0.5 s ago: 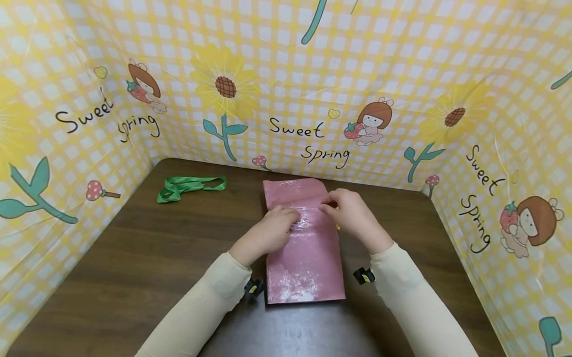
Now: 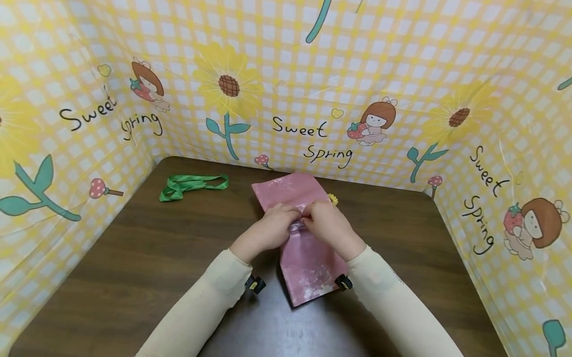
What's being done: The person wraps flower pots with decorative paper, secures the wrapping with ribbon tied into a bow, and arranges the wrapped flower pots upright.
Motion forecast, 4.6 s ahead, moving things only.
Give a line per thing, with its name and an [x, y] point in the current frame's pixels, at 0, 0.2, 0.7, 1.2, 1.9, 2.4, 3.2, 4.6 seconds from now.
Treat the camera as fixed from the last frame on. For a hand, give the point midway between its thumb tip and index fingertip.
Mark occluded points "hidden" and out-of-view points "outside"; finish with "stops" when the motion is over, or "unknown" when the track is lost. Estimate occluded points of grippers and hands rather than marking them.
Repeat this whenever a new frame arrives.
pink wrapping paper: [300, 230] [299, 230] [294, 223] [292, 217] [290, 213] stops
pot of yellow flowers: [333, 200] [329, 197] [317, 187] [297, 180] [283, 181] [283, 180] [283, 180] [289, 180]
left hand: [285, 221] [285, 219] [281, 217] [281, 217] [280, 215] [278, 215] [225, 221] [222, 243]
right hand: [293, 218] [291, 217] [287, 216] [285, 215] [282, 215] stops

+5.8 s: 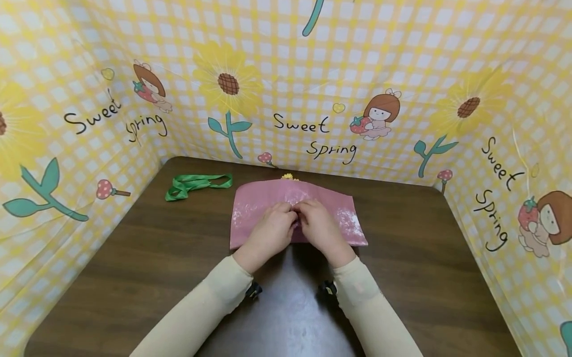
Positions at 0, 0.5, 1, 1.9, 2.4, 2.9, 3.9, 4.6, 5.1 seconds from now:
pink wrapping paper: [295, 206] [300, 208] [302, 208] [301, 210] [302, 211] [308, 216] [297, 215] [304, 213] [306, 214]
left hand: [287, 220] [291, 221] [293, 224] [288, 224] [289, 224] [295, 230] [287, 228] [260, 231] [231, 244]
right hand: [286, 209] [304, 207] [350, 225] [350, 223] [350, 231] unknown

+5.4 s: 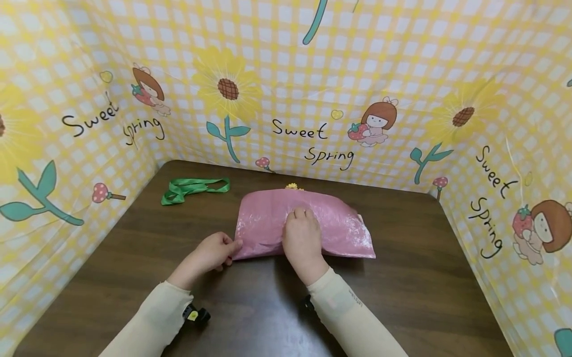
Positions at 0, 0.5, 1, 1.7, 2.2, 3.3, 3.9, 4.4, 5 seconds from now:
left hand: [230, 246] [234, 244] [236, 240] [241, 244] [238, 234] [240, 230] [240, 227] [245, 225] [247, 223]

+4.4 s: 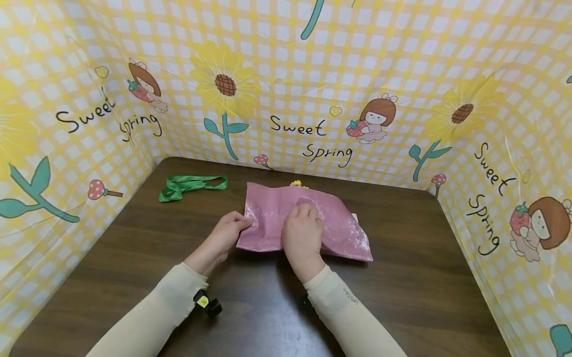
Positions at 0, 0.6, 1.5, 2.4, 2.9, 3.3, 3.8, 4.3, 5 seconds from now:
pink wrapping paper: [304, 218] [303, 218] [304, 218] [306, 219] [307, 218] [310, 217] [318, 216] stops
pot of yellow flowers: [298, 183] [297, 184] [295, 184] [294, 184] [293, 184] [293, 184] [296, 185] [283, 190] [285, 190]
left hand: [243, 222] [245, 221] [249, 219] [258, 218] [263, 216] [268, 216] [274, 215] [282, 216] [287, 215]

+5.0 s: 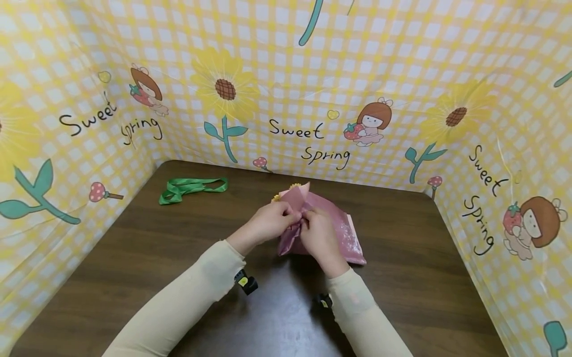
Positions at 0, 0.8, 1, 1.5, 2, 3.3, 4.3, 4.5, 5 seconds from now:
pink wrapping paper: [318, 213] [307, 227] [307, 227] [312, 215] [313, 217] [317, 223] [314, 228] stops
left hand: [285, 216] [286, 223] [283, 221] [286, 222] [288, 227] [292, 225] [296, 231] stops
right hand: [293, 219] [306, 206] [305, 209] [287, 224] [290, 240] [309, 255] [308, 204] [302, 204] [299, 205]

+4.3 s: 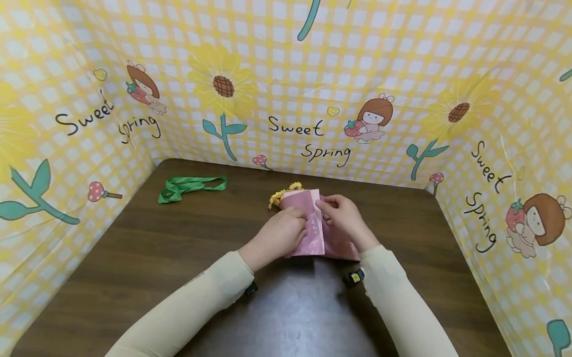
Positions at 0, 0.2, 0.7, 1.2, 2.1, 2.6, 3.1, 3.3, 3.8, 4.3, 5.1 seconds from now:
right hand: [309, 203] [302, 202] [299, 203] [300, 203] [303, 220] [299, 228] [322, 221] [343, 218] [350, 231] [345, 229] [346, 233]

